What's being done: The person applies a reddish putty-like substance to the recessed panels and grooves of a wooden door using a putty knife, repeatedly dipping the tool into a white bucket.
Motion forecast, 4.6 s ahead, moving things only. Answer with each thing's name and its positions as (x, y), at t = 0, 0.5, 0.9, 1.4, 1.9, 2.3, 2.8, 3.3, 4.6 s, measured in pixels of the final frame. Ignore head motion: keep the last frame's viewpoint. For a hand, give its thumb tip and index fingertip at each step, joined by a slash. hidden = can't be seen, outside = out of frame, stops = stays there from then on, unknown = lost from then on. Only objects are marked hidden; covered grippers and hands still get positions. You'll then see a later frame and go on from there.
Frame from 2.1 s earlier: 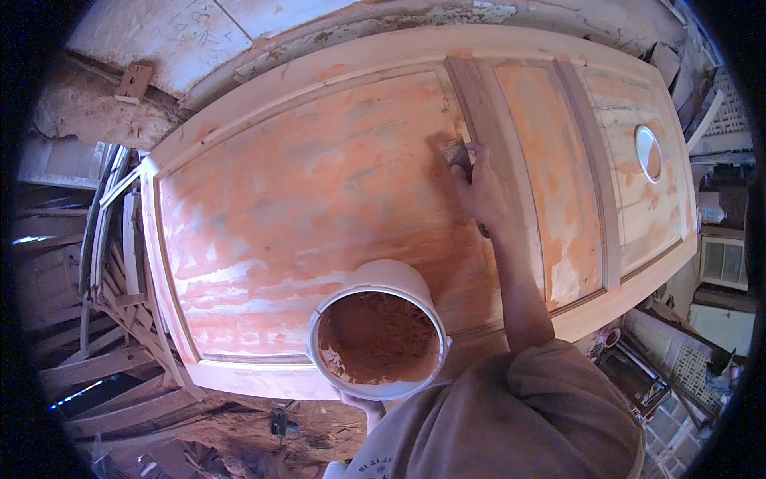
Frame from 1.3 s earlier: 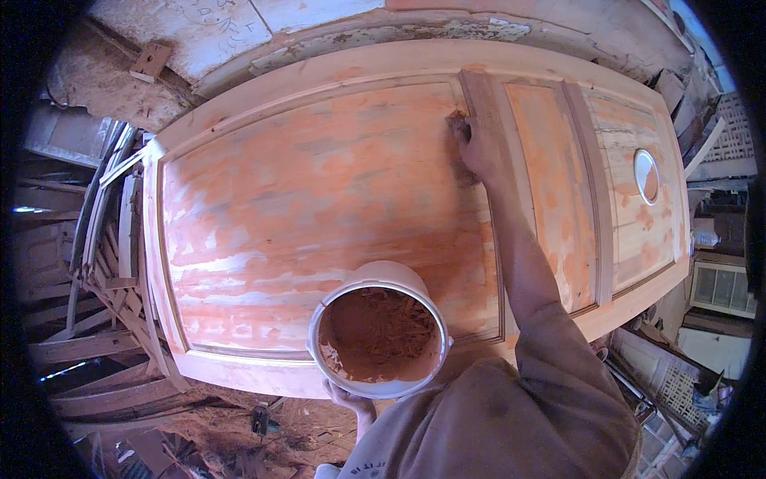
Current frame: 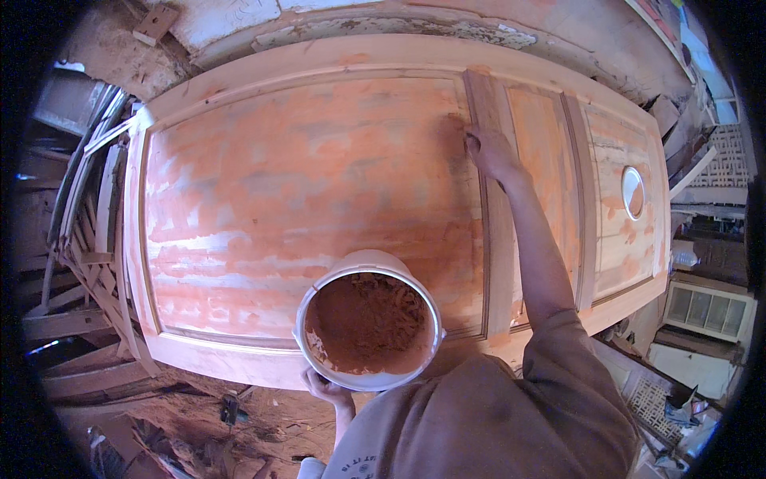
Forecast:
putty knife: (469, 139) (464, 138) (468, 124) (465, 135) (457, 110) (462, 127) (455, 112) (461, 92) (477, 145)
right hand: (468, 139)/(462, 131) (470, 138)/(479, 143) (463, 130)/(468, 123) (464, 130)/(464, 129) (462, 110)/(460, 95) (474, 132)/(467, 119) (454, 109)/(450, 106) (463, 89)/(455, 81) (469, 119)/(461, 128)

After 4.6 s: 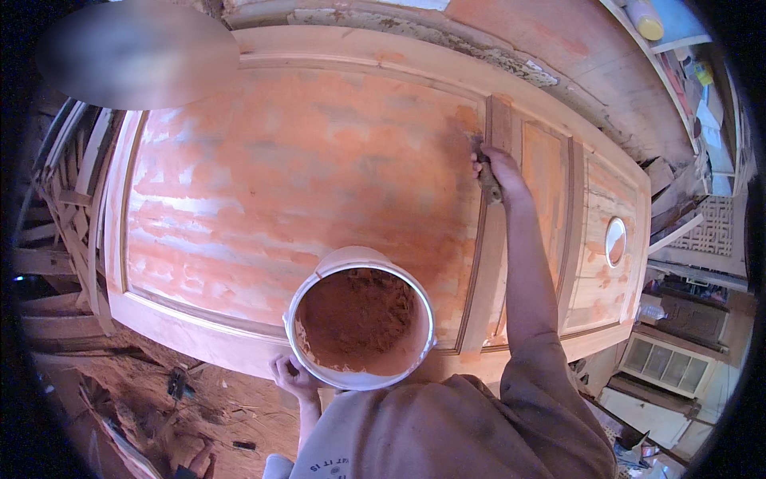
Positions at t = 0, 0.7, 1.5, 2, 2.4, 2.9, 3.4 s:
putty knife: (485, 169) (464, 147) (435, 113) (450, 125) (470, 126) (480, 122) (470, 116)
right hand: (483, 143)/(474, 149) (468, 132)/(459, 140) (449, 104)/(445, 101) (467, 113)/(460, 112) (467, 128)/(469, 121) (479, 121)/(478, 115) (470, 117)/(467, 114)

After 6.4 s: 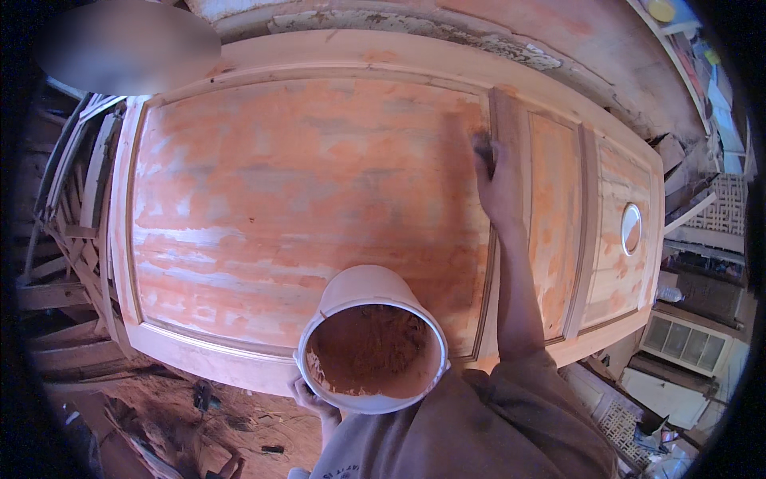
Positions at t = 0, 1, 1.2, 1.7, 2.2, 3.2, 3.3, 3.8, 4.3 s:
putty knife: (483, 147) (426, 366) (481, 370) (476, 369) (488, 375) (482, 373) (478, 362) (491, 364) (496, 377)
left hand: (316, 376)/(310, 378) (308, 355)/(306, 357) (306, 353)/(306, 355) (307, 354)/(305, 357) (304, 358)/(303, 360) (298, 349)/(293, 351) stops
right hand: (477, 158)/(485, 144) (448, 378)/(444, 353) (493, 371)/(472, 366) (480, 379)/(469, 351) (487, 384)/(481, 387) (481, 382)/(472, 382) (480, 364)/(467, 371) (489, 370)/(482, 376) (501, 380)/(508, 372)

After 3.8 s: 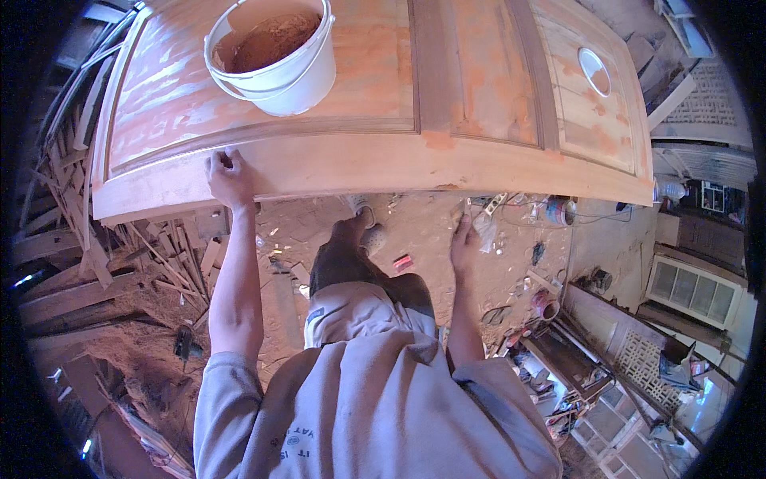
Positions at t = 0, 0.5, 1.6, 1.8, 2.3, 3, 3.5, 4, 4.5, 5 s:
putty knife: (466, 212) (464, 191) (324, 1) (324, 25) (367, 46) outside outside (357, 3) (374, 43) (395, 83)
white bucket of reddish putty: (272, 54) (272, 54) (272, 54) (272, 54) (274, 45) (280, 43) (283, 40) (281, 39) (302, 41) (326, 39)
left hand: (231, 146)/(229, 159) (232, 145)/(231, 158) (242, 152)/(241, 160) (238, 154)/(240, 164) (244, 156)/(244, 165) (318, 270)/(319, 273) (330, 250)/(323, 253) (315, 260)/(310, 263) (306, 281)/(305, 284) (236, 281)/(240, 281)
right hand: (464, 219)/(458, 233) (470, 190)/(479, 188) (365, 26)/outside (360, 39)/(327, 12) (339, 34)/(350, 42) outside outside/(357, 1) (333, 5)/(347, 5) (360, 2)/(367, 16) outside/(401, 15)

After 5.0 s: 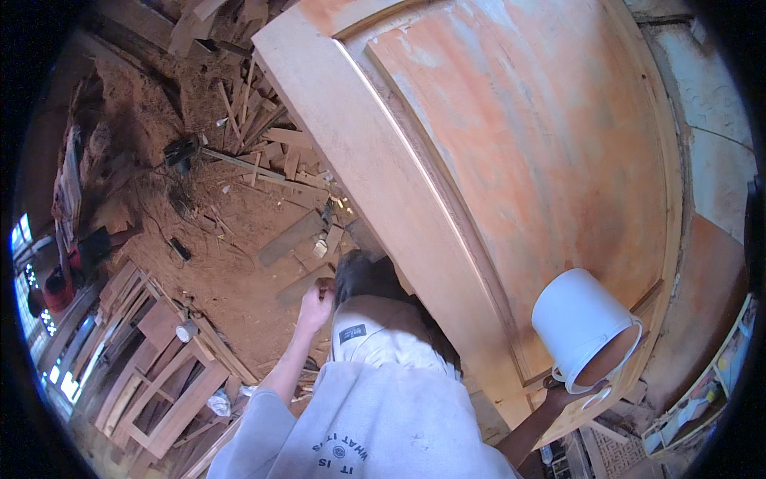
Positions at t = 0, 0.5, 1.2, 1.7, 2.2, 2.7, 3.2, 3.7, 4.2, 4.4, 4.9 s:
putty knife: (553, 382) (547, 387) hidden hidden (530, 304) (496, 337) (477, 106) (468, 21) outside (462, 26) (475, 13)
white bucket of reddish putty: (585, 329) (582, 334) (582, 335) (582, 327) (605, 257) (608, 249) stops
left hand: (330, 289)/(330, 283) (299, 178)/(288, 164) (290, 114)/(284, 116) (287, 118)/(279, 124) (284, 99)/(269, 111) (263, 210)/(248, 205) (253, 153)/(246, 148) (267, 27)/(251, 34) (286, 23)/(272, 32) stops
right hand: (605, 387)/(600, 361) (596, 392)/(589, 366) (600, 378)/(586, 353) (598, 382)/(581, 356) (580, 306)/(554, 290) (487, 345)/(493, 312) (486, 135)/(485, 99) (482, 34)/(474, 30) outside (476, 40)/(468, 33) (488, 12)/(485, 8)

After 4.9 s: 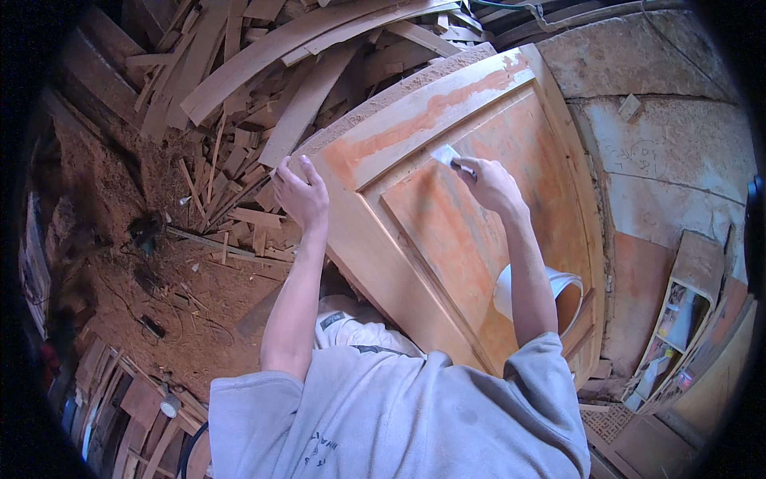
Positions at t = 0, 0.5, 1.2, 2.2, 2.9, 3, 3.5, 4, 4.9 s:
putty knife: (455, 163) (482, 163) (404, 220) (465, 169) (455, 149) (460, 150) (467, 179) (566, 352) (560, 296)
left hand: (303, 157)/(286, 161) (305, 162)/(290, 161) (297, 168)/(286, 167) (301, 165)/(293, 167) (310, 161)/(303, 165) (309, 161)/(301, 165) (311, 162)/(304, 166) (296, 155)/(282, 161) (282, 151)/(272, 155)
right hand: (465, 166)/(461, 156) (494, 181)/(488, 161) (404, 220)/(407, 210) (477, 179)/(471, 173) (473, 141)/(473, 151) (474, 148)/(478, 155) (479, 195)/(470, 176) (562, 369)/(566, 353) (562, 306)/(559, 298)

